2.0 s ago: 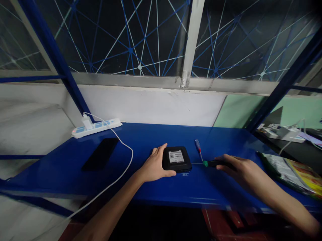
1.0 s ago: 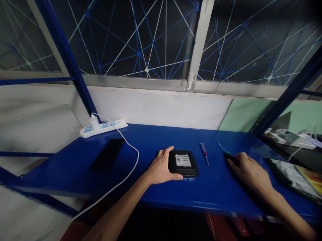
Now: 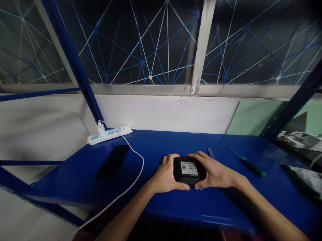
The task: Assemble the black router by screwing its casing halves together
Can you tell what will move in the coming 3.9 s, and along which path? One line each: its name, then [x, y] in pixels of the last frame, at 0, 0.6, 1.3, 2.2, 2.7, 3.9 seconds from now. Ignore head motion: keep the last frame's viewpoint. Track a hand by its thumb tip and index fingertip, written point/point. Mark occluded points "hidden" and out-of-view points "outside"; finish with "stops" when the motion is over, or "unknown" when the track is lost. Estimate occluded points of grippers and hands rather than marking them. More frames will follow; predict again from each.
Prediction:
left hand: [189, 192]/[180, 157] [189, 193]/[180, 155] [190, 193]/[180, 155] [188, 184]/[180, 157] [188, 186]/[182, 158] [190, 189]/[176, 152]

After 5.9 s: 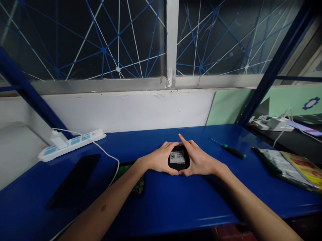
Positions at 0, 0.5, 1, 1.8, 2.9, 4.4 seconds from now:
black router cover with label and metal plate: [178, 157] [177, 163] [177, 157] [174, 151] [174, 150] [181, 168]
left hand: [177, 175]/[183, 145] [178, 187]/[180, 149] [176, 177]/[179, 140] [179, 170]/[174, 132] [171, 164]/[170, 135] [180, 187]/[178, 152]
right hand: [182, 175]/[180, 134] [181, 180]/[175, 138] [179, 179]/[181, 132] [176, 177]/[179, 134] [178, 166]/[181, 132] [189, 139]/[191, 129]

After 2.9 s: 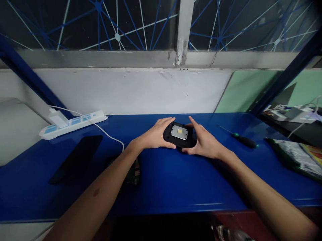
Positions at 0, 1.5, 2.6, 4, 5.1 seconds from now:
black router cover with label and metal plate: [180, 135] [186, 153] [185, 153] [186, 155] [184, 159]
small blue and red screwdriver: hidden [199, 126] [198, 128] [194, 132] [195, 135]
left hand: [176, 148]/[176, 119] [185, 171]/[183, 137] [185, 173]/[181, 136] [186, 176]/[181, 141] [186, 179]/[177, 147]
right hand: [183, 151]/[189, 116] [198, 124]/[202, 113] [197, 126]/[200, 114] [195, 126]/[198, 120] [199, 127]/[196, 121]

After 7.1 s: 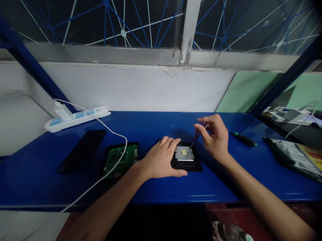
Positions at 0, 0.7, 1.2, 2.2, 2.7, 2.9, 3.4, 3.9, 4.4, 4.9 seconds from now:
right hand: [196, 125]/[198, 121] [204, 122]/[201, 114] [196, 125]/[198, 119] [204, 123]/[196, 119] [192, 128]/[194, 121] [199, 124]/[197, 116] [194, 126]/[195, 116] [194, 125]/[194, 117] [200, 123]/[196, 117] [206, 121]/[204, 113]

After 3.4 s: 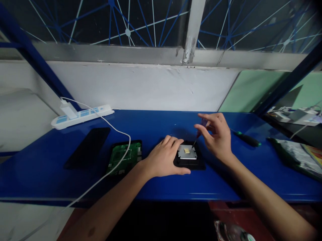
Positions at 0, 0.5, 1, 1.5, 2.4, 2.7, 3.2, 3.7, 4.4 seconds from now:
small blue and red screwdriver: [199, 134] [199, 134] [200, 133] [203, 129] [200, 127] [205, 141] [199, 144] [204, 145] [205, 146]
left hand: [191, 175]/[185, 142] [191, 175]/[185, 142] [191, 175]/[185, 143] [191, 176]/[185, 144] [187, 152]/[180, 139] [193, 171]/[188, 149] [191, 185]/[190, 151] [190, 181]/[190, 151] [190, 182]/[190, 150]
right hand: [197, 125]/[199, 115] [198, 124]/[198, 116] [203, 122]/[199, 116] [209, 120]/[208, 112] [207, 120]/[208, 116] [204, 124]/[203, 119] [197, 129]/[196, 126] [204, 130]/[206, 134] [210, 137]/[207, 130]

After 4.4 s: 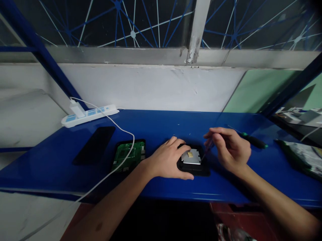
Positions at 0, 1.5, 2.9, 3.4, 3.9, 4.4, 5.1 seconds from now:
right hand: [213, 137]/[211, 130] [207, 140]/[211, 135] [206, 139]/[207, 130] [210, 140]/[207, 132] [215, 139]/[209, 133] [217, 134]/[210, 127] [221, 132]/[211, 129]

